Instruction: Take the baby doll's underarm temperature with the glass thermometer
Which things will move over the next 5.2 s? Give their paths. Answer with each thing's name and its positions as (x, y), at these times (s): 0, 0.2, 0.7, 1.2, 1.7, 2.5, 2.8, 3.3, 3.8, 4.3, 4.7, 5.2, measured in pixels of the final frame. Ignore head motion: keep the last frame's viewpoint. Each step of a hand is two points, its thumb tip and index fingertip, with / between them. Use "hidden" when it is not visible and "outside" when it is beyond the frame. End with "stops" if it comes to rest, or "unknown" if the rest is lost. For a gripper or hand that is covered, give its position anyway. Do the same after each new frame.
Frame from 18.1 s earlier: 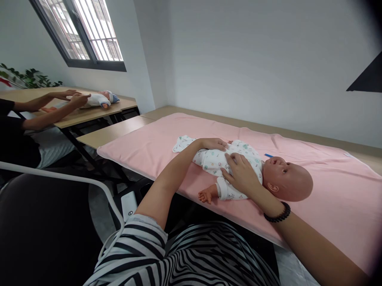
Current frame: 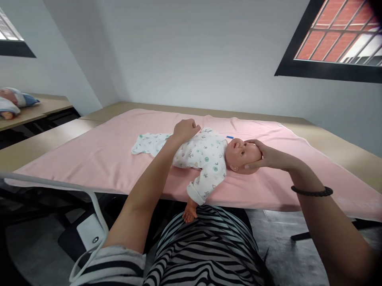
left hand: (198, 128)/(194, 131) (219, 182)/(201, 172) (192, 166)/(200, 159) (198, 147)/(197, 138) (192, 131)/(190, 132) (195, 131)/(194, 137) (196, 134)/(195, 135) (191, 128)/(193, 130) (205, 131)/(205, 133) (216, 143)/(208, 143) (209, 139)/(207, 142) (206, 138)/(208, 140)
right hand: (251, 164)/(245, 142) (249, 156)/(243, 138) (254, 156)/(243, 138) (219, 132)/(216, 123) (198, 133)/(200, 130) (196, 134)/(199, 128) (196, 117)/(198, 113) unknown

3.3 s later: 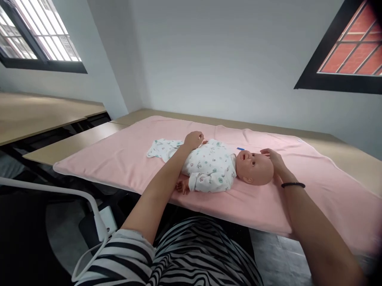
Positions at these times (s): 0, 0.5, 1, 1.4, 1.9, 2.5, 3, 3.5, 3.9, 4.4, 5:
left hand: (203, 138)/(204, 139) (215, 142)/(215, 144) (225, 155)/(218, 154) (218, 150)/(216, 152) (216, 149)/(217, 151) (211, 154)/(215, 152) (208, 153)/(213, 151) (211, 152)/(216, 152) stops

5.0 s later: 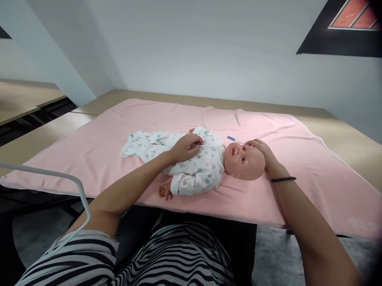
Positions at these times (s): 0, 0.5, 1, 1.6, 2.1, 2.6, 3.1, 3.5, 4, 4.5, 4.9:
glass thermometer with blue end: (239, 141) (239, 141) (239, 141) (239, 141) (239, 141) (239, 141) (239, 141) (238, 142) (252, 132) (246, 54) (237, 69)
left hand: (197, 147)/(202, 147) (203, 148)/(204, 147) (197, 142)/(199, 143) (193, 144)/(194, 145) (194, 141)/(196, 141) (190, 142)/(193, 143) (192, 140)/(194, 141) (193, 142)/(196, 142) (196, 141)/(198, 142) (210, 75)/(209, 34) (197, 69)/(199, 65)
right hand: (249, 152)/(246, 148) (247, 147)/(247, 147) (245, 148)/(245, 146) (245, 152)/(245, 152) (244, 153)/(244, 151) (245, 154)/(245, 150) (243, 158)/(245, 150) (247, 153)/(246, 150) (265, 130)/(264, 131) (298, 50)/(305, 44) (300, 55)/(306, 46)

